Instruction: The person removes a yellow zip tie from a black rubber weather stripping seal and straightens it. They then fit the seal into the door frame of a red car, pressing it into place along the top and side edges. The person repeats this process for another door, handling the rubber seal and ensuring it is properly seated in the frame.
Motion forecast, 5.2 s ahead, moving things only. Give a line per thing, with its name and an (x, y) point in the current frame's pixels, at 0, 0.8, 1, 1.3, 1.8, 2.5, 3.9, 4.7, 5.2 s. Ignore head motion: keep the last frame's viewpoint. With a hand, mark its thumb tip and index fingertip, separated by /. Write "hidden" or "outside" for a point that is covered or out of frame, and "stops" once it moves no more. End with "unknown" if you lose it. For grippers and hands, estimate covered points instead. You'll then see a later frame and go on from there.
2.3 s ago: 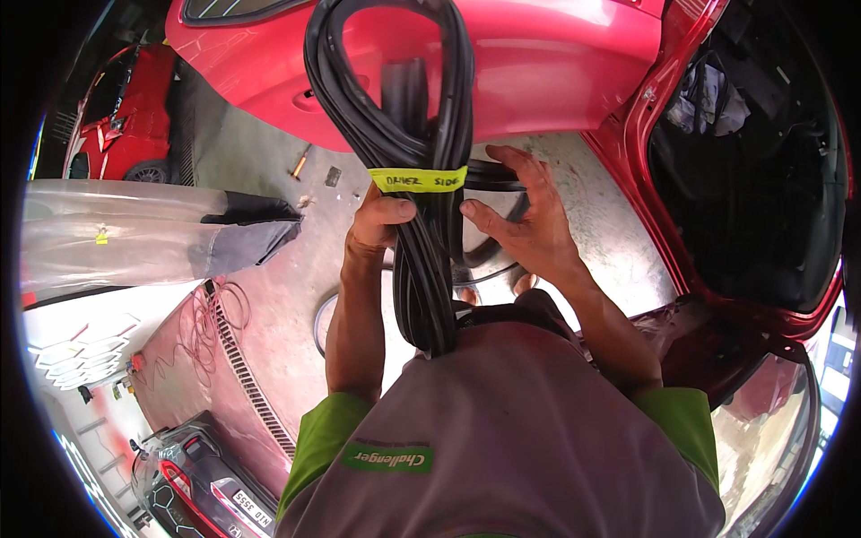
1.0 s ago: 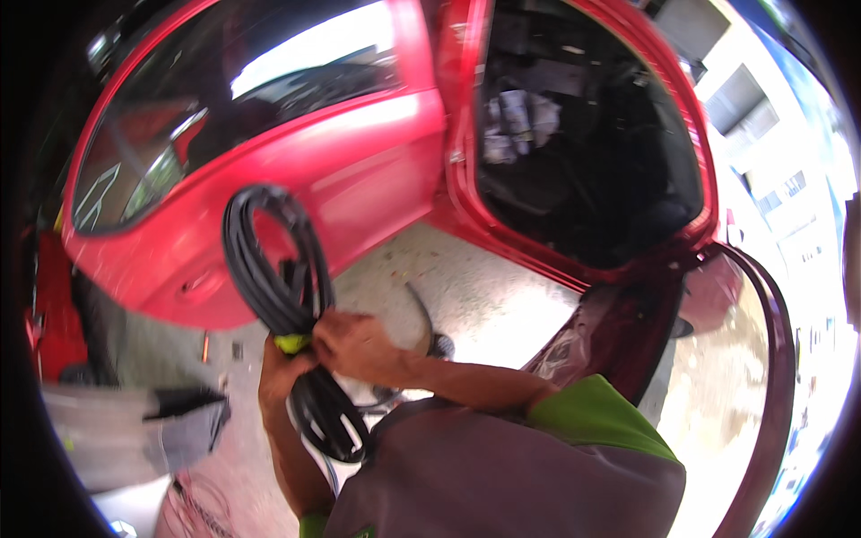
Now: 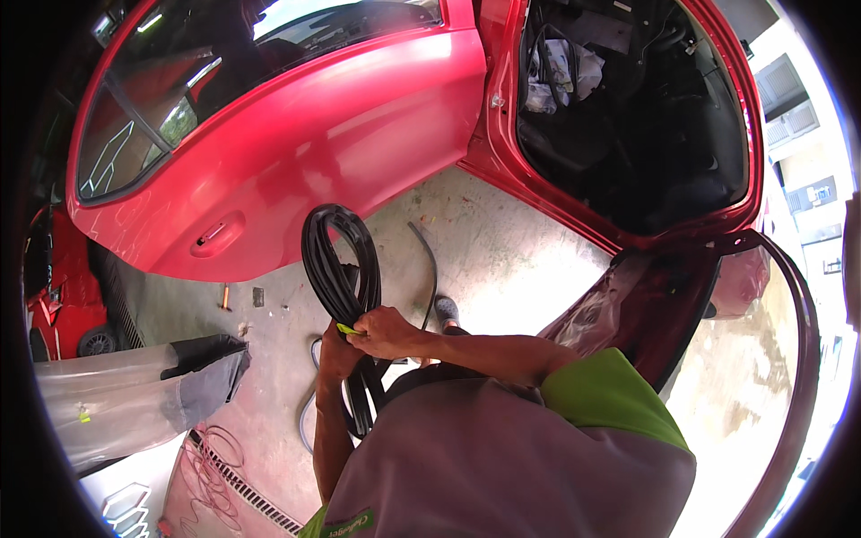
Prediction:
black rubber door seal: (350, 312) (350, 352) (345, 401) (358, 449) (306, 464) (126, 338) (102, 145) (144, 10) outside
yellow tape label: (347, 330) (504, 171) (464, 205) (493, 253) (400, 278) hidden hidden hidden hidden
left hand: (372, 336)/(356, 318) (374, 394)/(361, 366) (375, 425)/(350, 405) (394, 455)/(378, 448) (334, 470)/(323, 464) (133, 347)/(122, 330) (73, 178)/(73, 175) (131, 58)/(136, 54) (175, 15)/(176, 14)
right hand: (349, 340)/(364, 338) (491, 171)/(486, 174) (492, 215)/(502, 212) (502, 264)/(518, 268) (400, 287)/(401, 275) (124, 323)/(129, 320) (129, 70)/(133, 64) unknown

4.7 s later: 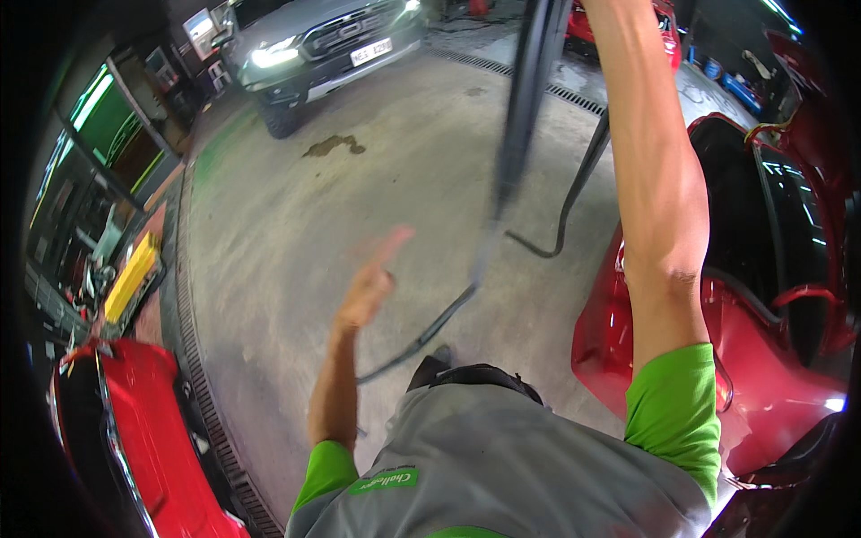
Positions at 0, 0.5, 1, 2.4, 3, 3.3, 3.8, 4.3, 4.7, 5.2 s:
black rubber door seal: (527, 94) (521, 31) (556, 28) (708, 59) (754, 120) (779, 155) (802, 197) (803, 226) (793, 241) (790, 245)
left hand: (395, 281)/(391, 244) (448, 117)/(445, 112) (469, 67)/(461, 69) (683, 40)/(685, 39) (752, 120)/(756, 121) (765, 160)/(766, 164) (794, 196)/(794, 202) (801, 229)/(804, 233) (797, 238)/(799, 242) (795, 242)/(795, 246)
right hand: outside outside (679, 17)/(677, 16) (713, 94)/(715, 97) (752, 117)/(756, 120) (777, 141)/(780, 145) (799, 188)/(799, 192) (806, 218)/(803, 227) (809, 279)/(807, 289) (809, 286)/(808, 293)

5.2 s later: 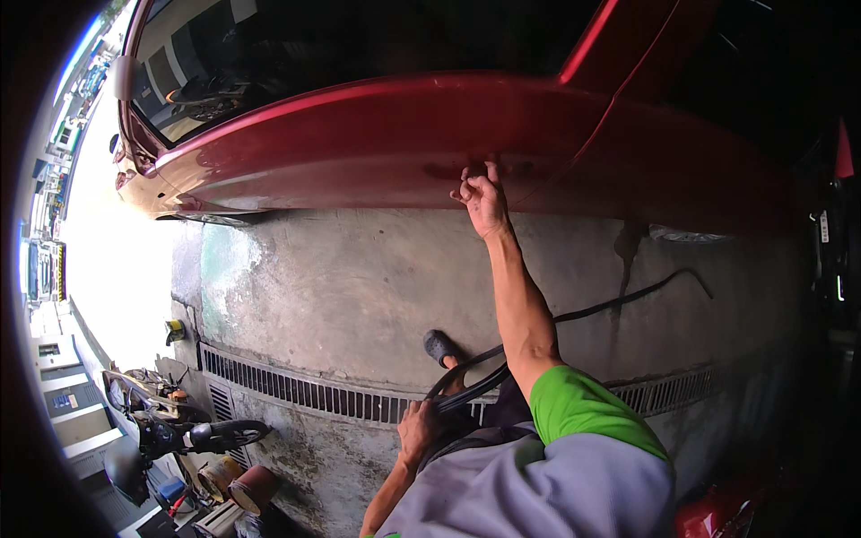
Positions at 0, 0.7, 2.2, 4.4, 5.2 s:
black rubber door seal: (471, 387) (494, 379) (538, 438) (697, 523) (794, 342)
red car driver's door: (370, 121) (367, 149) (215, 417) (194, 438) (194, 438)
left hand: (435, 415)/(430, 405) (443, 411)/(441, 397) (481, 463)/(477, 457) outside (447, 372)/(425, 352)
right hand: (470, 179)/(475, 155) (442, 261)/(476, 222) outside unknown

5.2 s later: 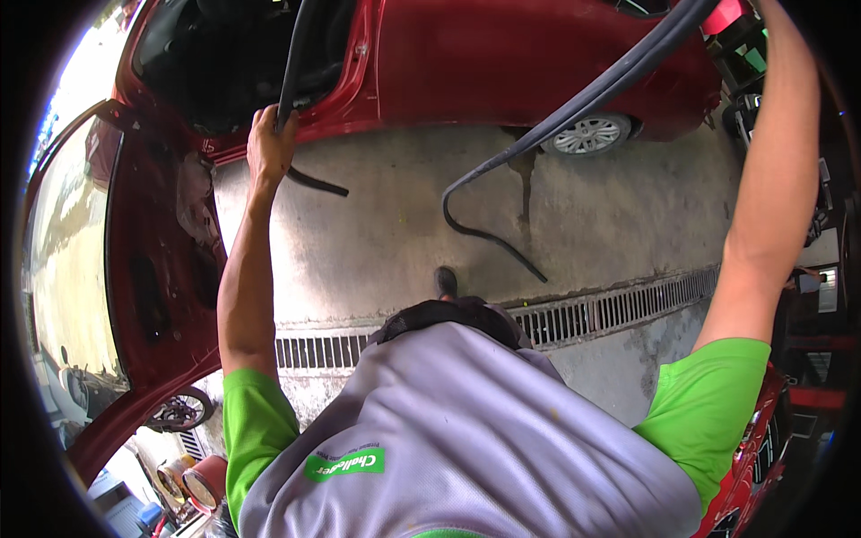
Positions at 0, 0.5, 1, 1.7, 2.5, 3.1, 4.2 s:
black rubber door seal: (632, 65) (472, 75) outside outside (328, 75) (395, 38) outside
left hand: (292, 112)/(282, 108) outside outside outside (375, 66)/(395, 16) (368, 5)/(332, 6) (141, 72)/(143, 60)

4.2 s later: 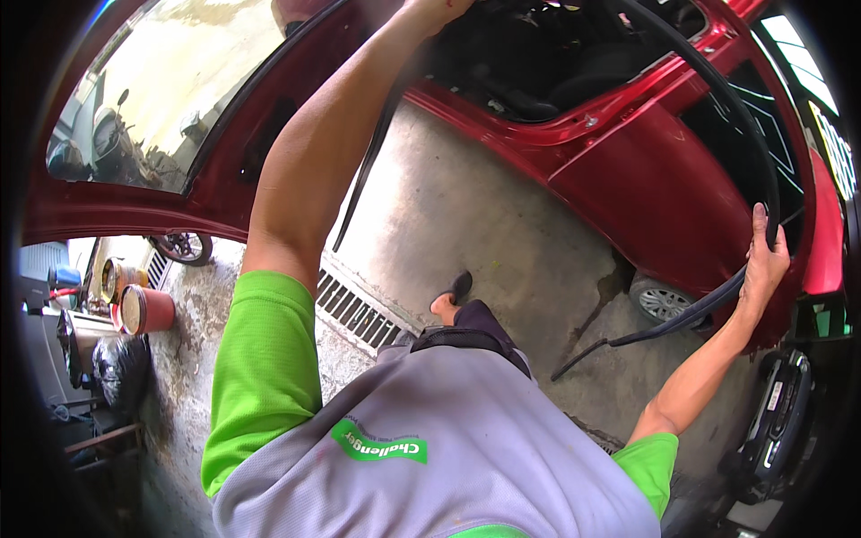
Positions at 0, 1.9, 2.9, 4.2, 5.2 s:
black rubber door seal: (720, 87) (643, 48) outside outside outside
right hand: (758, 206)/(756, 218) (733, 60)/(733, 68) outside outside outside

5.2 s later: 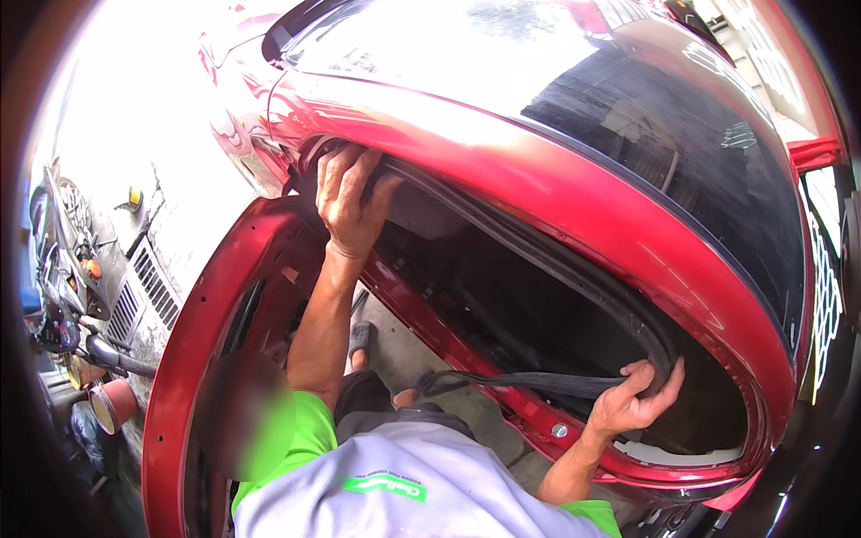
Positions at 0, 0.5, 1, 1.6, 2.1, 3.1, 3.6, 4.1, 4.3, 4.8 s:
black rubber door seal: (545, 256) (561, 258) (602, 282) (630, 309) (676, 336) (677, 336) (696, 342) (643, 374) (611, 394) (561, 452)
left hand: (400, 173)/(376, 148) (426, 185)/(399, 155) (460, 196)/(449, 177) (546, 240)/(536, 241) (670, 326)/(662, 324) (665, 333)/(667, 333) (692, 352)/(691, 347) (646, 401)/(659, 368) (619, 427)/(633, 391) (563, 487)/(588, 458)
right hand: (653, 365)/(678, 355) (656, 371)/(671, 352) (674, 358)/(694, 344) (676, 351)/(705, 365) (668, 370)/(703, 377) (710, 376)/(725, 387) (703, 368)/(723, 387) (644, 395)/(674, 408) (623, 414)/(651, 424) (589, 459)/(599, 469)

